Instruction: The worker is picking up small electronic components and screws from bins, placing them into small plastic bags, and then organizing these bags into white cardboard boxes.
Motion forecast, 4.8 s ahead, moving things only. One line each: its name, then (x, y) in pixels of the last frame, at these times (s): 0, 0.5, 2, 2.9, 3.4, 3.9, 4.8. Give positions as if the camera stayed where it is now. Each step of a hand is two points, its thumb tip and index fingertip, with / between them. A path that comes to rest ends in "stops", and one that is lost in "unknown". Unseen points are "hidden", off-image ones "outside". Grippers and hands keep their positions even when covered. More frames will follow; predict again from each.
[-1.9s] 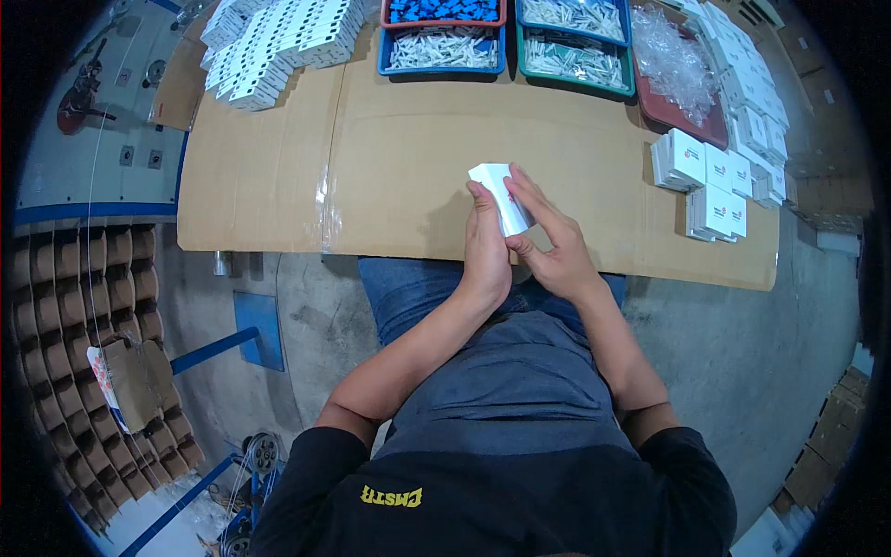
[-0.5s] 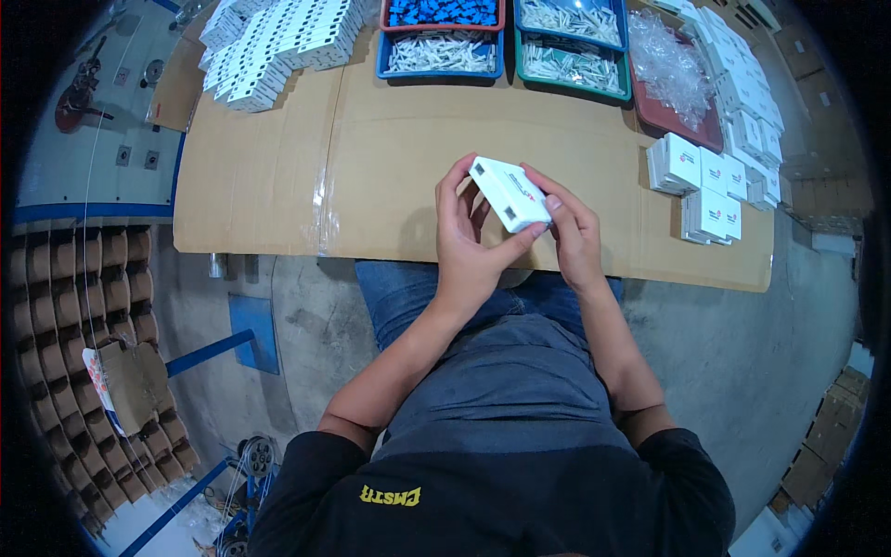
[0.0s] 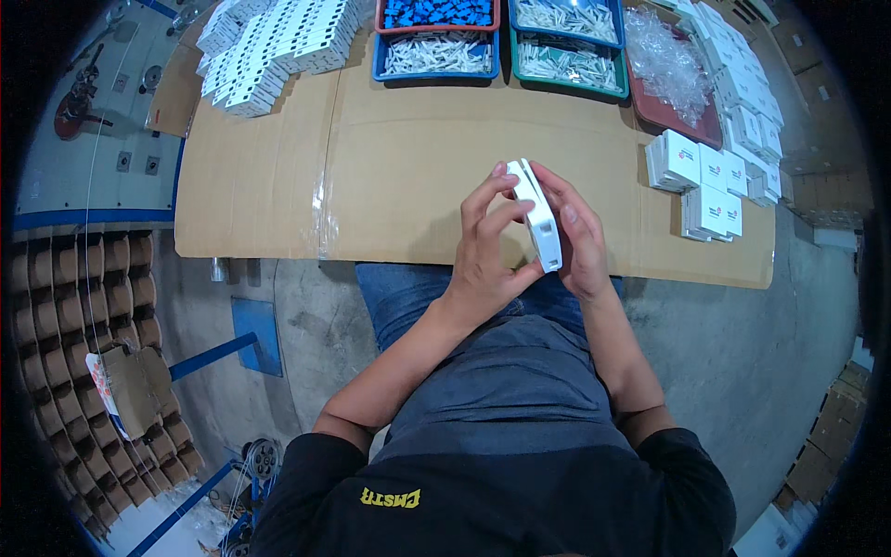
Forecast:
white plastic box base: (532, 216) (484, 212) (485, 217) (516, 209) (489, 216) (489, 201) (483, 210)
white plastic box lid with logo: (543, 213) (488, 197) (494, 205) (526, 207) (504, 215) (500, 200) (491, 203)
left hand: (543, 254)/(522, 193) (446, 188)/(493, 188) (464, 199)/(508, 192) (520, 244)/(491, 160) (492, 202)/(503, 186) (469, 191)/(490, 182) (473, 199)/(499, 200)
right hand: (564, 202)/(533, 169) (526, 237)/(511, 190) (509, 230)/(503, 197) (525, 221)/(518, 174) (503, 256)/(506, 182) (495, 236)/(505, 181) (499, 230)/(499, 194)

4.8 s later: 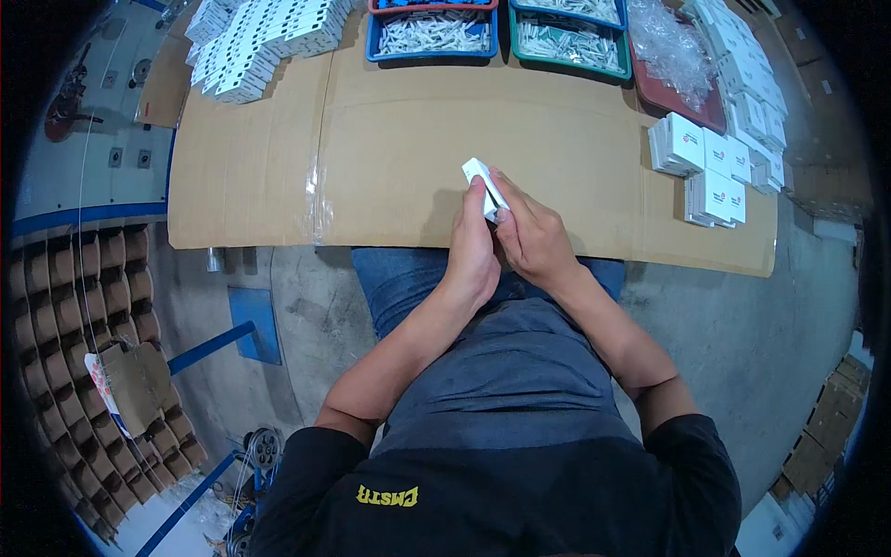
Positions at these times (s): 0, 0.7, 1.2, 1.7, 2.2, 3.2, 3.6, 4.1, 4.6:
white plastic box base: (482, 191) (491, 196) (481, 200) (500, 183) (496, 188) (493, 195) (490, 189) (506, 184) (494, 186)
white plastic box lid with logo: (490, 184) (495, 185) (486, 189) (513, 179) (507, 181) (500, 186) (500, 182) (520, 181) (503, 183)
left hand: (471, 180)/(498, 181) (454, 165)/(508, 181) (454, 168)/(516, 178) (525, 226)/(475, 137) (480, 176)/(512, 177) (467, 167)/(507, 174) (491, 180)/(489, 166) (494, 184)/(502, 157) (482, 177)/(514, 176)
right hand: (499, 212)/(498, 175) (533, 183)/(509, 178) (542, 177)/(516, 171) (516, 209)/(513, 160) (505, 221)/(508, 166) (545, 176)/(510, 166) (534, 180)/(512, 167) (510, 217)/(515, 158) (497, 216)/(505, 161)

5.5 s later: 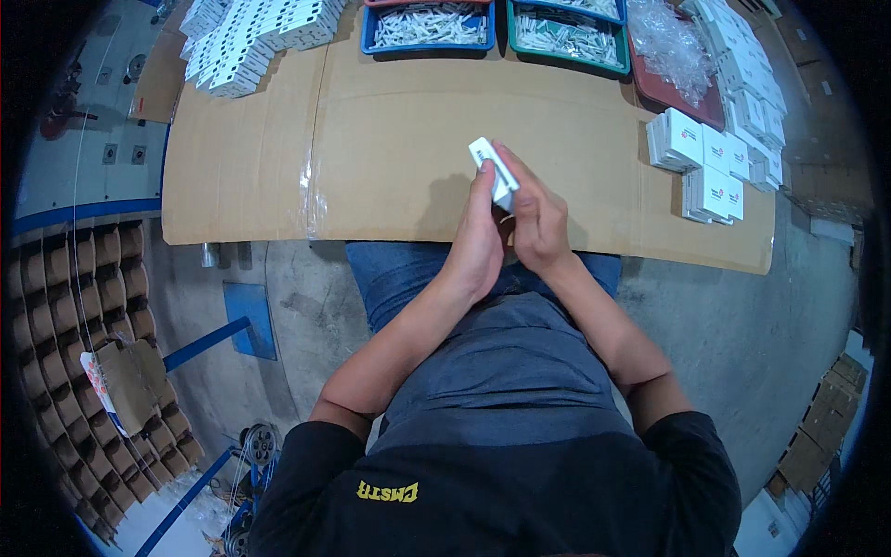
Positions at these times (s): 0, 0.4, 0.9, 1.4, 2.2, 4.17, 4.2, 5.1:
white plastic box base: (491, 174) (479, 173) (477, 175) (477, 183) (478, 192) (495, 182) stops
white plastic box lid with logo: (501, 167) (492, 173) (493, 174) (492, 176) (483, 178) (504, 189) (503, 189) (508, 175)
left hand: (478, 166)/(509, 167) (471, 166)/(483, 152) (468, 163)/(502, 160) (466, 171)/(498, 166) (437, 161)/(489, 165) (445, 165)/(507, 156) (445, 168)/(505, 158) (496, 185)/(486, 150)
right hand: (523, 189)/(504, 152) (487, 220)/(500, 148) (484, 217)/(496, 148) (503, 209)/(496, 154) (522, 194)/(505, 164) (519, 202)/(518, 169) (518, 198)/(520, 166) (519, 210)/(517, 157)

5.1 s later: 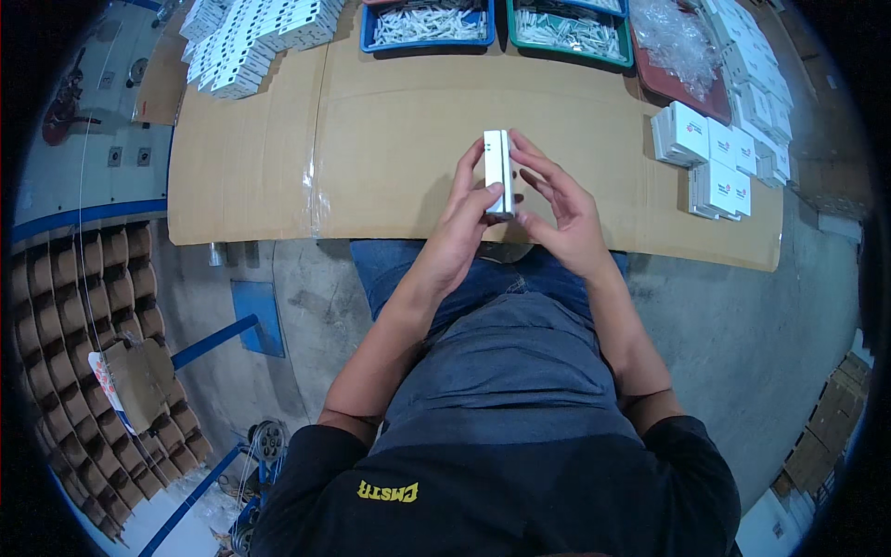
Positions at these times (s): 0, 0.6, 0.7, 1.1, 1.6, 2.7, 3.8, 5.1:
white plastic box base: (494, 173) (519, 183) (509, 194) (488, 182) (487, 180) (480, 197) (492, 210) (505, 220)
white plastic box lid with logo: (508, 173) (532, 180) (521, 188) (501, 180) (499, 178) (484, 181) (501, 204) (512, 216)
left hand: (496, 183)/(487, 147) (469, 170)/(506, 168) (465, 164)/(522, 174) (466, 165)/(509, 167) (469, 166)/(507, 168) (432, 165)/(504, 162) (473, 194)/(491, 177) (496, 211)/(532, 204)
right hand: (520, 207)/(517, 153) (523, 211)/(521, 148) (511, 232)/(507, 155) (491, 232)/(504, 154) (501, 210)/(506, 155) (527, 208)/(514, 170) (516, 218)/(514, 166) (502, 269)/(507, 198)

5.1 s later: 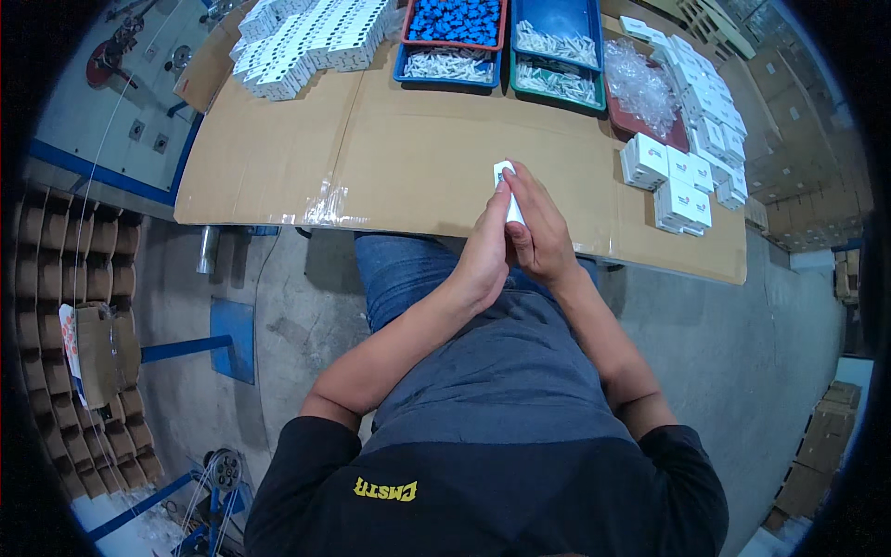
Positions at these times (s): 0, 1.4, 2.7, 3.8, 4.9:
white plastic box base: (507, 192) (495, 160) (499, 166) (483, 176) (476, 179)
white plastic box lid with logo: (512, 189) (508, 159) (511, 163) (494, 168) (481, 166)
left hand: (499, 186)/(525, 190) (489, 152)/(514, 170) (503, 183)/(477, 139) (489, 174)/(472, 150) (446, 148)/(479, 156)
right hand: (505, 223)/(509, 172) (503, 189)/(513, 145) (500, 187)/(508, 142) (506, 183)/(501, 154) (487, 208)/(491, 160)

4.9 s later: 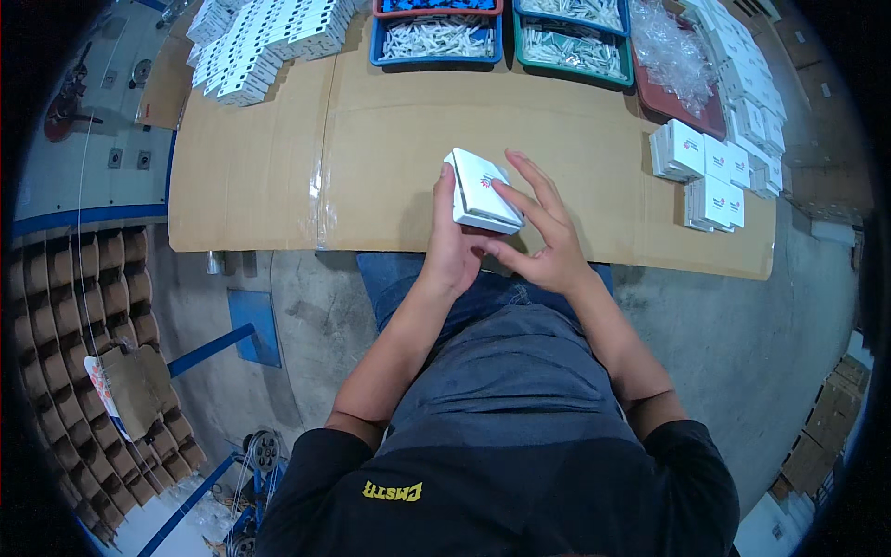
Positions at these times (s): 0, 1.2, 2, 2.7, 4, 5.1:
white plastic box base: (480, 199) (489, 209) (493, 217) (496, 206) (474, 169) (460, 161)
white plastic box lid with logo: (486, 187) (499, 197) (497, 192) (514, 203) (542, 169) (562, 162)
left hand: (440, 169)/(484, 164) (470, 177)/(514, 189) (465, 184)/(513, 199) (474, 180)/(513, 178) (482, 199)/(423, 154) (489, 191)/(430, 142)
right hand: (495, 242)/(497, 183) (496, 216)/(496, 182) (508, 203)/(492, 193) (502, 235)/(506, 174) (559, 203)/(568, 182) (555, 178)/(567, 162)

